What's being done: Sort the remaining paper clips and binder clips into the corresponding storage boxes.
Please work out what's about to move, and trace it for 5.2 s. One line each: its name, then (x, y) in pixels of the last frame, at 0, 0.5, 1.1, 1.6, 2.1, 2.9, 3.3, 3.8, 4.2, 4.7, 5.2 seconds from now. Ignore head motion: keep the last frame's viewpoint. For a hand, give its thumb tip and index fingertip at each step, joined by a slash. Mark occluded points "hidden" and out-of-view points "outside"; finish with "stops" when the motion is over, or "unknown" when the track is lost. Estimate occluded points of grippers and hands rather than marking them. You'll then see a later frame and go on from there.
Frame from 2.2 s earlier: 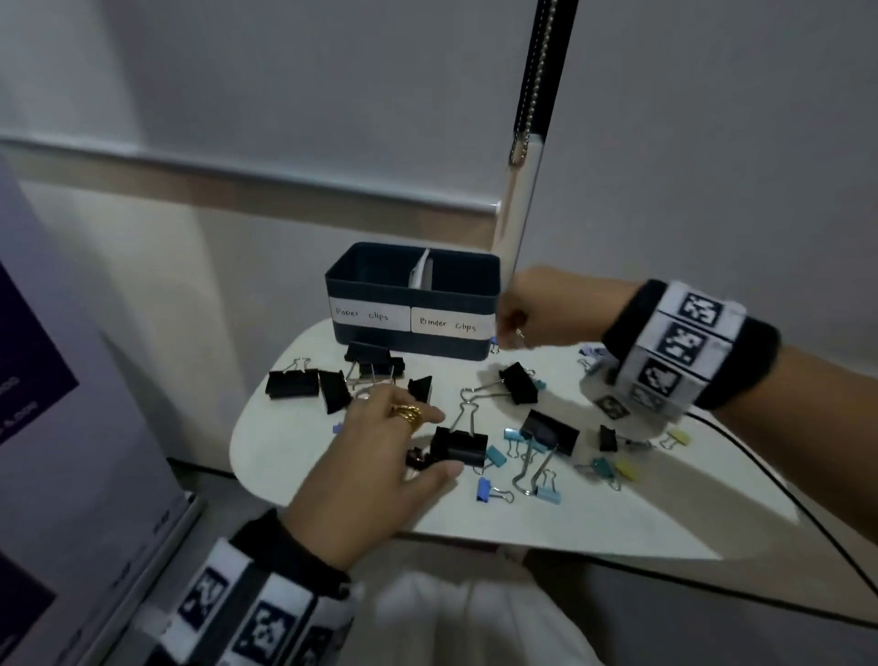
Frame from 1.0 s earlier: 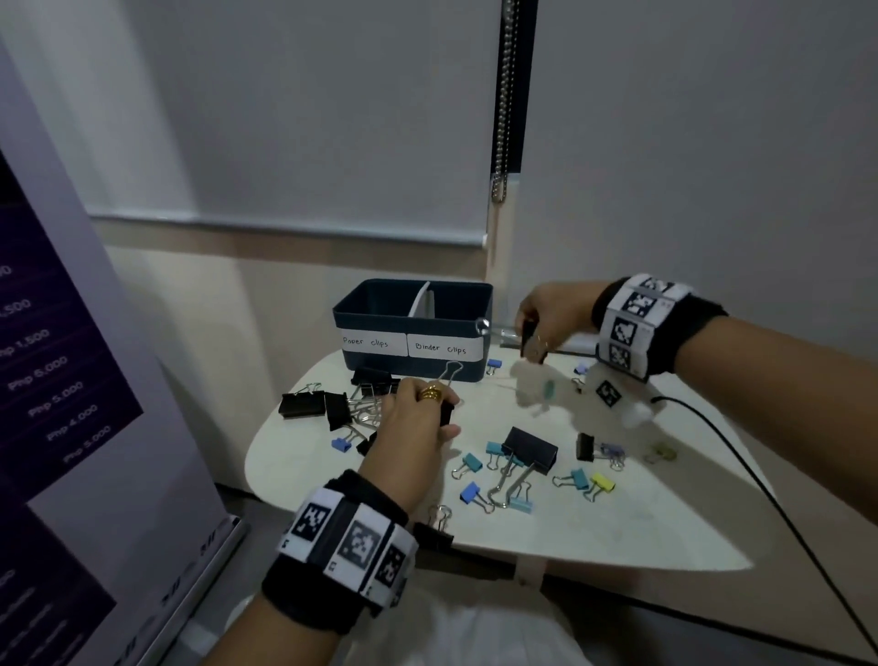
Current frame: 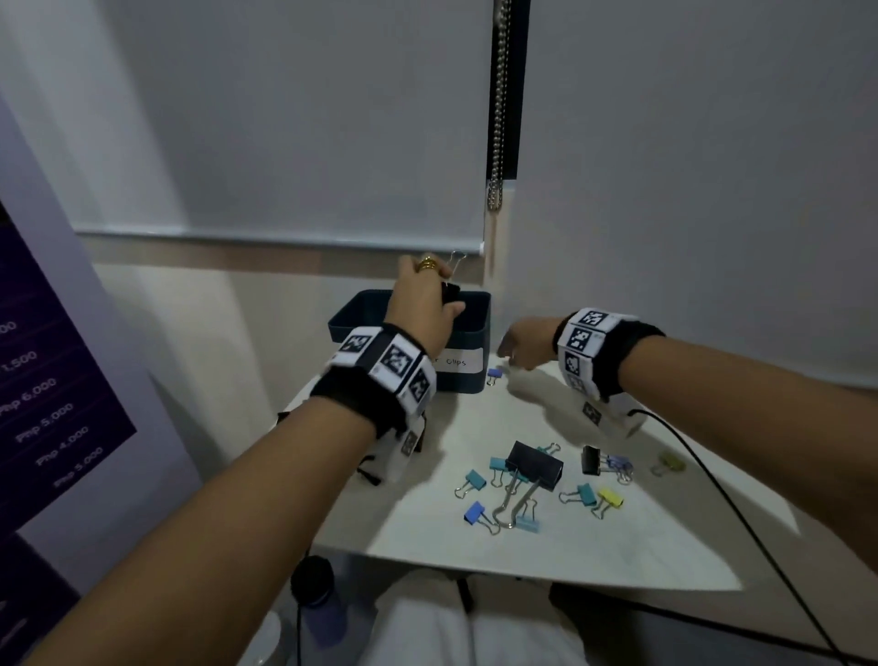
large black binder clip: (534, 467) (534, 467) (534, 467) (514, 442) (501, 304) hidden hidden hidden hidden hidden hidden
black binder clip: hidden hidden (414, 429) (415, 431) (412, 324) hidden hidden hidden hidden hidden hidden
small blue binder clip: (494, 373) (503, 388) (473, 408) (477, 412) (477, 412) (477, 412) (477, 412) hidden hidden hidden hidden
small pink binder clip: hidden hidden hidden hidden (596, 397) (596, 397) (596, 397) (596, 397) (596, 397) (596, 397) (557, 427)
left hand: (464, 302)/(454, 278) (463, 346)/(455, 318) (435, 455)/(436, 399) (422, 457)/(434, 430) (433, 339)/(431, 311) (484, 288)/(465, 283) (514, 365)/(517, 364) (488, 414)/(483, 433) (482, 382)/(485, 372) (423, 282)/(417, 282) (365, 468)/(355, 426)
right hand: (518, 362)/(514, 357) (502, 406)/(504, 394) (510, 457)/(473, 419) (528, 478)/(506, 454) (504, 327)/(495, 319) (526, 316)/(521, 322) (609, 371)/(584, 365) (601, 397)/(580, 386) (596, 387)/(581, 388) (445, 304)/(457, 300) (584, 496)/(536, 431)

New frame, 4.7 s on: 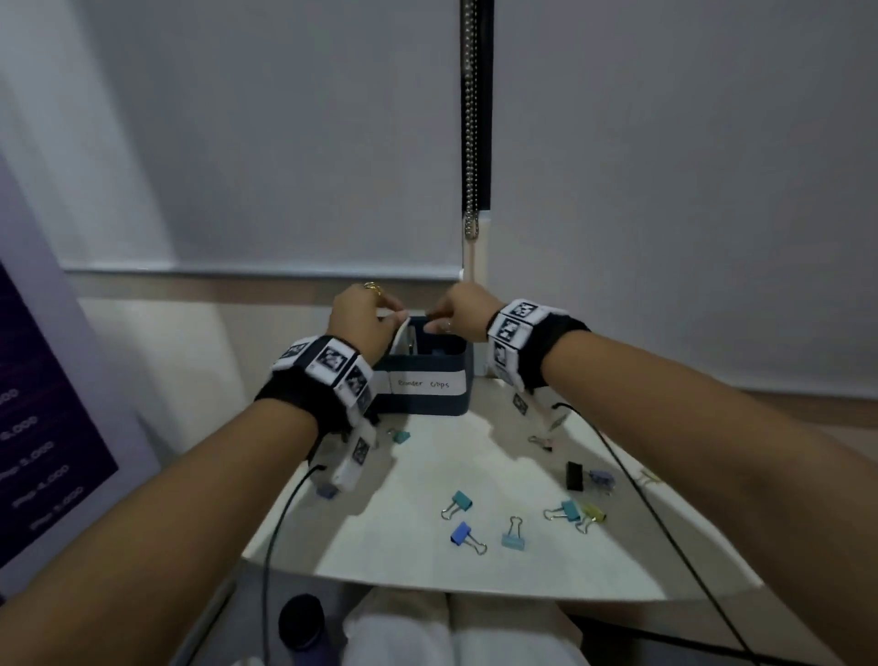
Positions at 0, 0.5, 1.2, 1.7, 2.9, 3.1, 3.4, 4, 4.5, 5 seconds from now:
black binder clip: (285, 448) (285, 448) (285, 448) (285, 448) (285, 448) (285, 448) (285, 448) (348, 443) (385, 383) (425, 313)
black binder clip: hidden (323, 458) (379, 452) (378, 438) hidden hidden hidden hidden hidden hidden
small black binder clip: (575, 475) (575, 475) (544, 453) hidden hidden hidden hidden hidden hidden hidden
yellow binder clip: (651, 474) (651, 474) (651, 474) (651, 474) hidden hidden (580, 457) (441, 325) hidden hidden
left hand: (404, 308)/(399, 308) (351, 494)/(341, 453) (376, 458)/(364, 447) (355, 417)/(363, 415) (454, 338)/(449, 332) (457, 334)/(456, 325) (391, 370)/(386, 376) (369, 464)/(352, 421) (382, 394)/(378, 375) (425, 321)/(415, 323)
right hand: (427, 328)/(439, 324) (567, 511)/(520, 450) (551, 472)/(532, 463) (453, 328)/(450, 320) (637, 473)/(626, 473) (621, 477)/(617, 465) (587, 458)/(590, 442) (439, 326)/(445, 319) (574, 470)/(561, 457) (567, 506)/(569, 512)

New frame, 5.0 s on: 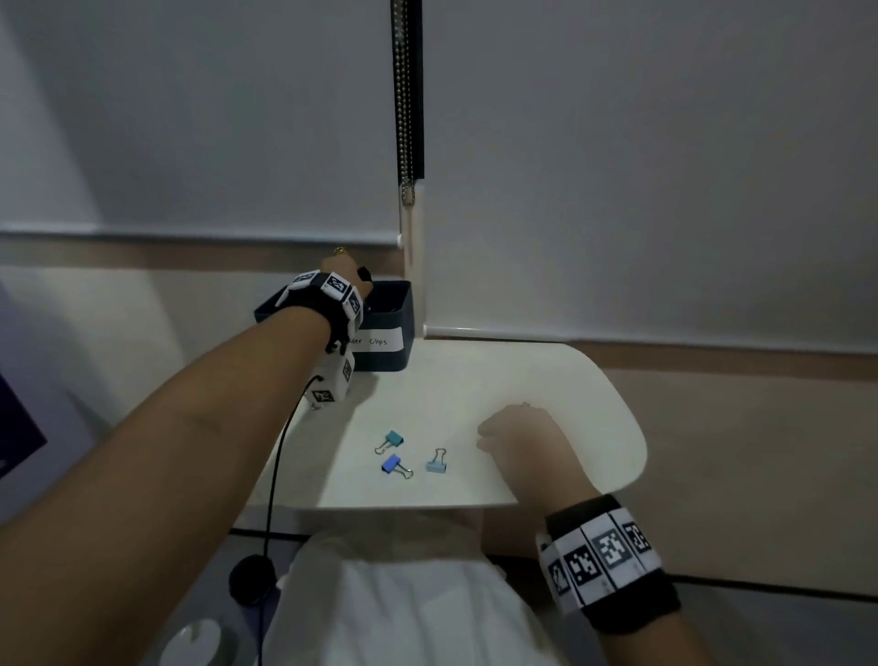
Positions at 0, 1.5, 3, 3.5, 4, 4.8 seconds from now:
black binder clip: (308, 379) (308, 379) (308, 379) (316, 386) (317, 303) hidden
small teal binder clip: (341, 391) (341, 391) (341, 391) (345, 391) (361, 326) hidden
left hand: (364, 282)/(355, 285) (394, 469)/(398, 455) (345, 295)/(347, 297) (312, 380)/(309, 368) (323, 305)/(315, 285) (271, 399)/(274, 392)
right hand: (486, 437)/(489, 444) (455, 449)/(431, 451) (380, 312)/(377, 319) (351, 392)/(349, 391) (366, 324)/(353, 319) (439, 370)/(460, 363)

